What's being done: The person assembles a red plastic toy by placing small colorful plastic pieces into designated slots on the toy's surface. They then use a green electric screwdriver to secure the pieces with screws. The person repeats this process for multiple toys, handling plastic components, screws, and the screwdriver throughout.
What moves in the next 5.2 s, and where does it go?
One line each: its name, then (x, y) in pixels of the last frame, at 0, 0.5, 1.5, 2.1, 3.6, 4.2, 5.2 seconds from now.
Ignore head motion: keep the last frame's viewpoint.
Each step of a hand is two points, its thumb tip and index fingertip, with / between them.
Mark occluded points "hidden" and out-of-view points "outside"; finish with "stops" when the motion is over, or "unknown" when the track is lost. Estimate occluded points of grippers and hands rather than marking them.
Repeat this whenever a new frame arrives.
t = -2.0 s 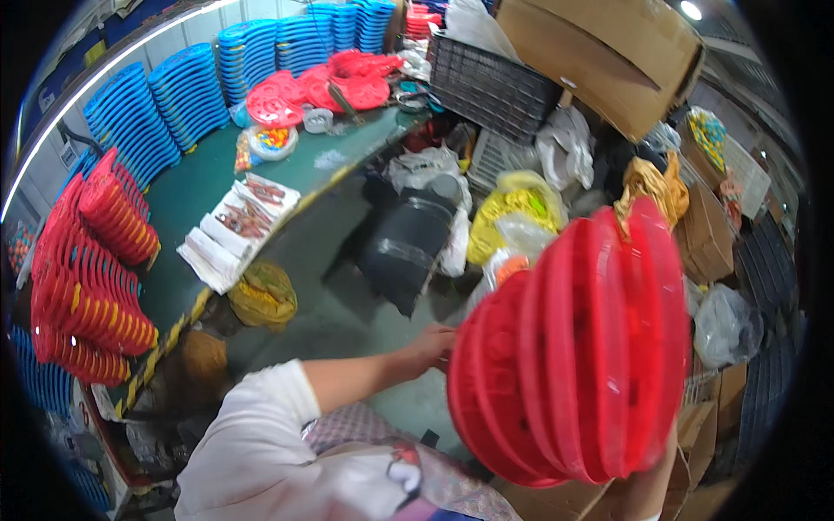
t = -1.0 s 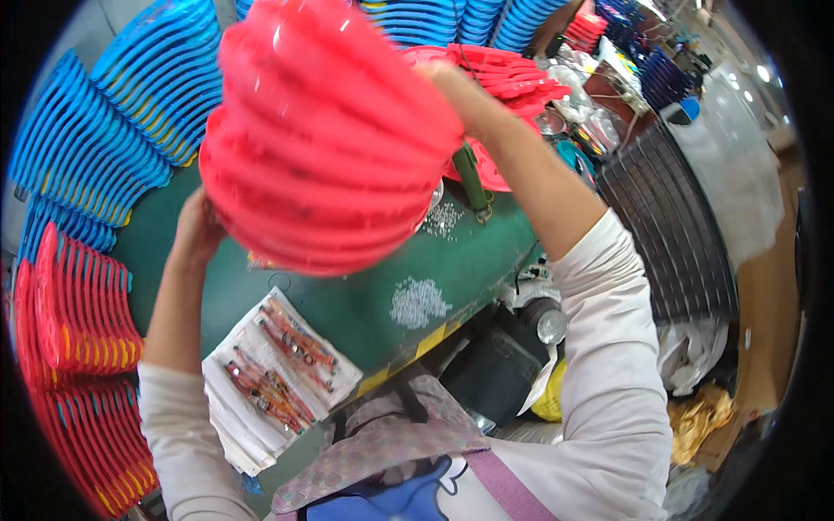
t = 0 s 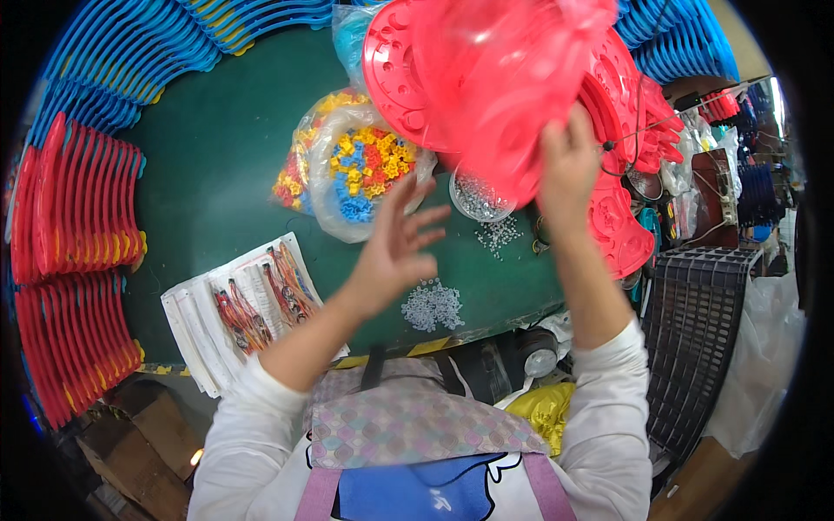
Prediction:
red plastic toy tray: (508, 85) (342, 210) (228, 230) (226, 284) (190, 327) (190, 327) (179, 328)
red crescent cover with three holes: hidden (187, 178) (187, 178) (187, 178) (180, 239) (169, 252) (169, 252)
small orange button: hidden (121, 307) (121, 307) (121, 307) hidden (162, 371) (147, 336)
small amber button: hidden (151, 163) (151, 163) (151, 163) (151, 163) (170, 140) hidden
left hand: (428, 259)/(404, 178) (318, 294)/(316, 267) (223, 344)/(204, 314) (246, 327)/(201, 299) (153, 281)/(146, 280) (177, 364)/(169, 363) (159, 332)/(151, 330)
right hand: (545, 122)/(539, 109) (386, 292)/(386, 261) (277, 370)/(239, 305) (267, 295)/(258, 266) (200, 214)/(210, 210) (194, 130)/(185, 127) (169, 149)/(167, 116)

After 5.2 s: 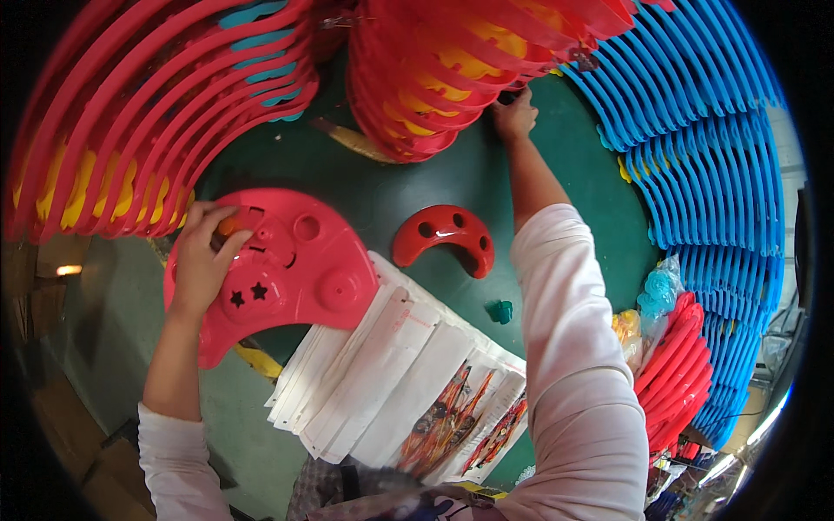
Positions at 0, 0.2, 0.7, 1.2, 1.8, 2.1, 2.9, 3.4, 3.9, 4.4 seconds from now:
red plastic toy tray: (271, 260) (270, 267) (264, 264) (258, 271) (260, 265) (241, 280) (164, 309) (164, 309) (164, 309) (228, 276)
red crescent cover with three holes: (447, 229) (447, 229) (447, 229) (447, 229) (447, 229) (447, 229) (438, 235) (262, 321) (200, 262) (245, 230)
small orange button: (228, 227) (228, 228) (198, 236) (219, 250) (222, 241) (223, 242) (205, 255) stops
small amber button: hidden hidden (380, 210) (321, 221) (262, 234) stops
small dark green button: (502, 311) (502, 311) (502, 311) (502, 311) (502, 301) (247, 229) (236, 224) stops
left hand: (241, 234)/(233, 212) (225, 239)/(226, 217) (214, 246)/(201, 224) (222, 259)/(225, 234) (220, 252)/(220, 227) (229, 256)/(226, 228) (221, 283)/(196, 239) (295, 329)/(274, 261) (180, 282)/(179, 249) (236, 274)/(223, 226)
right hand: (485, 97)/(523, 82) (491, 116)/(502, 104) (373, 213)/(392, 188) (260, 221)/(292, 213) (476, 293)/(498, 267) (254, 236)/(253, 210) (431, 246)/(460, 191) (333, 292)/(287, 251) (245, 285)/(231, 220) (289, 260)/(270, 201)

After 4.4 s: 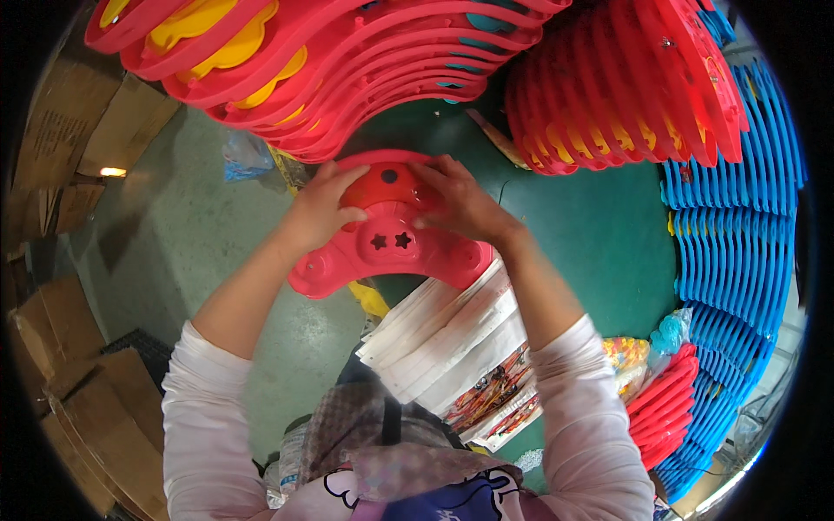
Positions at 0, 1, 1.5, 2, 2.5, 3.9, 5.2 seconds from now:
red plastic toy tray: (391, 221) (396, 228) (612, 193) (592, 368) (589, 371) (585, 365) (585, 365)
left hand: (360, 219)/(357, 173) (296, 229)/(279, 211) (340, 305)/(362, 201) (530, 353)/(531, 323) (518, 383)/(547, 369) (527, 456)/(546, 443) (660, 393)/(661, 385)
right hand: (415, 220)/(412, 165) (403, 263)/(428, 205) (552, 269)/(577, 240) (496, 442)/(508, 424) (430, 464)/(437, 458) (483, 453)/(490, 447) (639, 406)/(649, 402)

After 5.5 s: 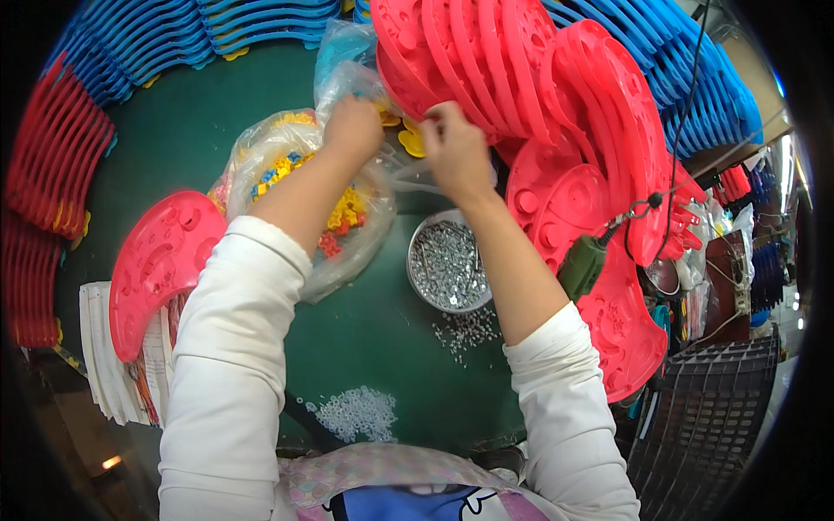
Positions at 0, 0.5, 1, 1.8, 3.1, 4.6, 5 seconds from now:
clear bag of plastic flowers: (371, 91) (357, 84) (368, 84) (413, 157) stops
yellow plastic flower: hidden hidden hidden (395, 141) (249, 384) (265, 393) (265, 393)
teal plastic flower: hidden hidden hidden (364, 137) (271, 421) (423, 388) (423, 388)
left hand: (371, 120)/(366, 114) (313, 55)/(299, 52) (351, 48)/(351, 32) (355, 162)/(375, 121) (274, 434)/(276, 441) (328, 475)/(325, 468) (333, 466)/(316, 445)
right hand: (415, 129)/(422, 122) (395, 101)/(394, 70) (391, 111)/(398, 95) (395, 154)/(392, 114) (269, 403)/(259, 365) (381, 489)/(373, 484) (390, 512)/(383, 507)

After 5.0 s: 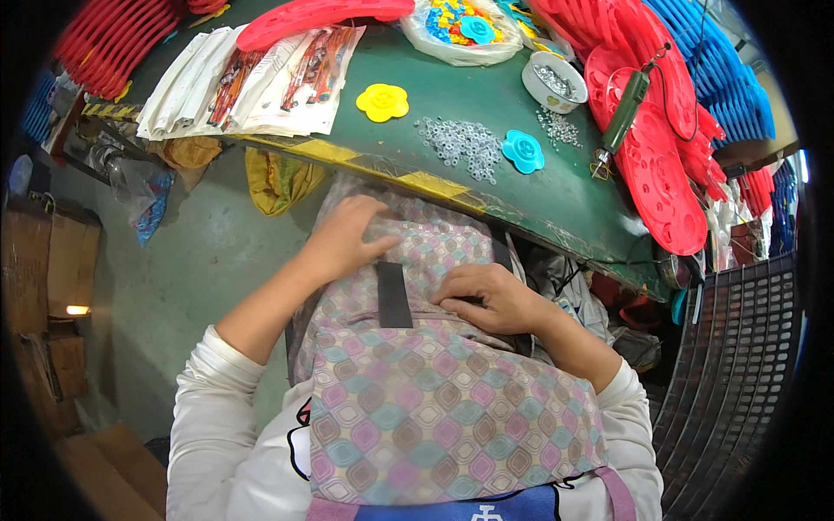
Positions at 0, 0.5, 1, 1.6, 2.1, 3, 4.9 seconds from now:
red plastic toy tray: (319, 13) (319, 13) (319, 13) (326, 11) (294, 7) (451, 114) (456, 111)
left hand: (389, 241)/(383, 209) (360, 350)/(373, 329) (372, 373)/(395, 333) (255, 53)/(230, 45) (220, 48)/(221, 45) (351, 108)/(341, 88) (440, 44)/(443, 45)
right hand: (446, 307)/(437, 303) (494, 273)/(489, 272) (491, 371)/(465, 355) (475, 175)/(469, 151) (536, 171)/(541, 144) (530, 155)/(538, 141) (479, 136)/(475, 116)

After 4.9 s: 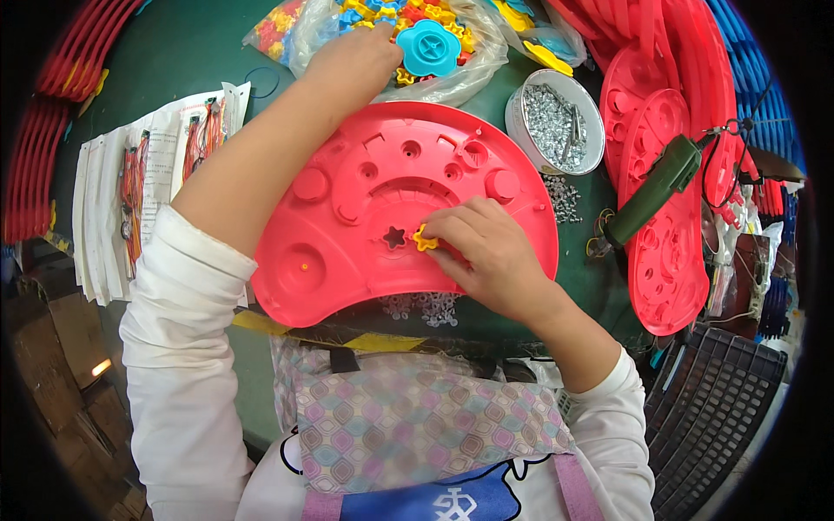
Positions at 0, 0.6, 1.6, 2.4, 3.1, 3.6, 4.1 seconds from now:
left hand: (373, 61)/(380, 59) (399, 251)/(394, 239) (393, 343)/(405, 326) (386, 236)/(385, 227) (385, 231)/(382, 224) (418, 298)/(407, 286) (225, 187)/(212, 184)
right hand: (438, 253)/(429, 233) (433, 256)/(435, 239) (459, 321)/(458, 311) (437, 328)/(429, 319) (440, 240)/(433, 230) (439, 236)/(439, 224) (447, 209)/(445, 186)

